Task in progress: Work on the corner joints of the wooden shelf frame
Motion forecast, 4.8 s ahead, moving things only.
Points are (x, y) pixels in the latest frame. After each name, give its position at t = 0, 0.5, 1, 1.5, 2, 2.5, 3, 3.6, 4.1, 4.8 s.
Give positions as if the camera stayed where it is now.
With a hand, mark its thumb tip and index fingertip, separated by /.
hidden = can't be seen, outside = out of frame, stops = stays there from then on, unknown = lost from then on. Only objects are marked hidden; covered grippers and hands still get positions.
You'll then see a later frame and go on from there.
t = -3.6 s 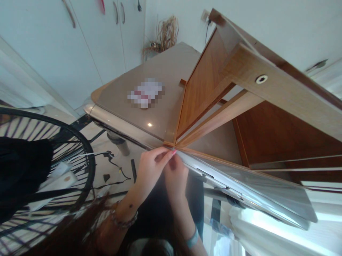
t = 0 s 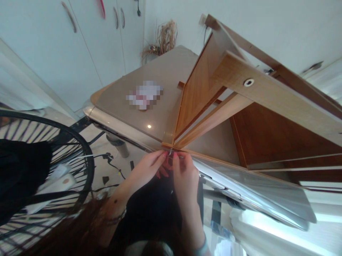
small metal hex key: (171, 153) (168, 152) (164, 152) hidden hidden hidden (171, 153) (171, 152) stops
left hand: (169, 154)/(172, 160) (166, 152)/(168, 158) (165, 148)/(164, 153) (179, 151)/(177, 149) (167, 151)/(170, 145) (168, 149)/(171, 145) (167, 149)/(171, 145) (167, 149)/(171, 145) (168, 150)/(169, 146) (165, 149)/(170, 146)
right hand: (175, 156)/(173, 159) (168, 152)/(167, 156) (168, 152)/(167, 160) (173, 156)/(170, 158) (173, 152)/(169, 157) (172, 154)/(177, 158) (171, 155)/(173, 157) (169, 154)/(167, 155) stops

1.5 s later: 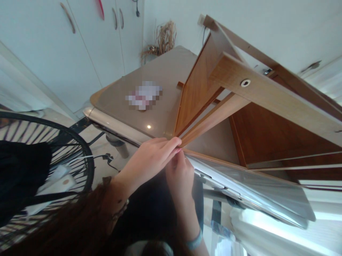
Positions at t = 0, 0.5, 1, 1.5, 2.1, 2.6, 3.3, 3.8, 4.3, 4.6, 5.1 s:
small metal hex key: hidden hidden hidden (171, 153) (171, 152) (170, 151) (170, 150) (163, 149) stops
left hand: (178, 151)/(176, 149) (166, 151)/(169, 145) (168, 149)/(170, 145) (167, 149)/(170, 145) (166, 149)/(170, 145) (168, 150)/(169, 146) (165, 149)/(169, 145) (161, 152)/(160, 154) (169, 136)/(166, 132) (180, 139)/(174, 126) (179, 137)/(169, 139)
right hand: (172, 156)/(170, 158) (172, 152)/(169, 157) (171, 154)/(176, 158) (171, 155)/(172, 157) (169, 154)/(166, 155) (170, 151)/(165, 157) (169, 152)/(165, 156) (170, 151)/(165, 153) stops

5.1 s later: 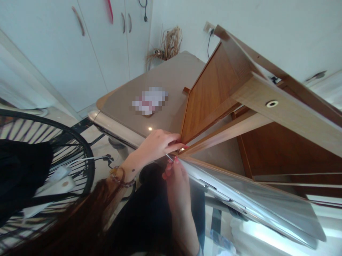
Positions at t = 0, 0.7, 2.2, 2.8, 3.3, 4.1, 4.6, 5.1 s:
left hand: (184, 146)/(174, 146) (186, 146)/(171, 149) (185, 145)/(171, 150) (155, 155)/(153, 167) (166, 162)/(163, 177) (165, 160)/(163, 177) (163, 159)/(162, 173) (165, 151)/(162, 164)
right hand: (175, 158)/(170, 165) (174, 162)/(177, 163) (179, 159)/(172, 157) (171, 162)/(177, 167) (172, 163)/(180, 165) (173, 161)/(179, 163) (176, 173)/(173, 166) (171, 162)/(170, 160)

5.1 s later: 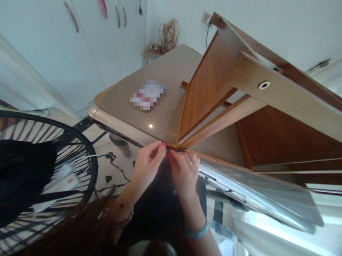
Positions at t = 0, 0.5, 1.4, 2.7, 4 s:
small metal hex key: (168, 149) (174, 149) (175, 154) (179, 163) (172, 151)
left hand: (164, 144)/(162, 157) (171, 143)/(171, 145) (169, 149)/(168, 139) (174, 149)/(173, 144) (169, 146)/(164, 154)
right hand: (171, 155)/(169, 153) (178, 154)/(177, 157) (178, 154)/(177, 157) (176, 158)/(174, 158) (172, 155)/(170, 161)

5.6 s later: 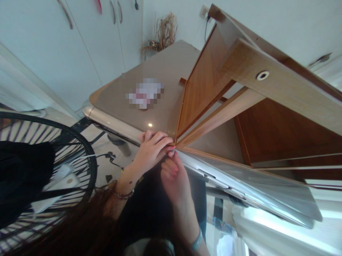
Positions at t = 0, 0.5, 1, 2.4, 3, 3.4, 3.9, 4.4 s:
small metal hex key: (174, 153) (171, 154) (176, 161) hidden hidden hidden (241, 185) (289, 188)
left hand: (173, 147)/(172, 143) (172, 147)/(172, 142) (167, 147)/(170, 136) outside/(288, 236) (268, 208)/(263, 212) (259, 201)/(246, 199) (185, 162)/(191, 161) (169, 141)/(165, 140)
right hand: (174, 152)/(172, 157) (171, 153)/(170, 160) (190, 164)/(180, 169) (324, 248)/(287, 227) (290, 214)/(251, 201) (267, 194)/(246, 202) (260, 180)/(236, 183) (308, 193)/(283, 179)

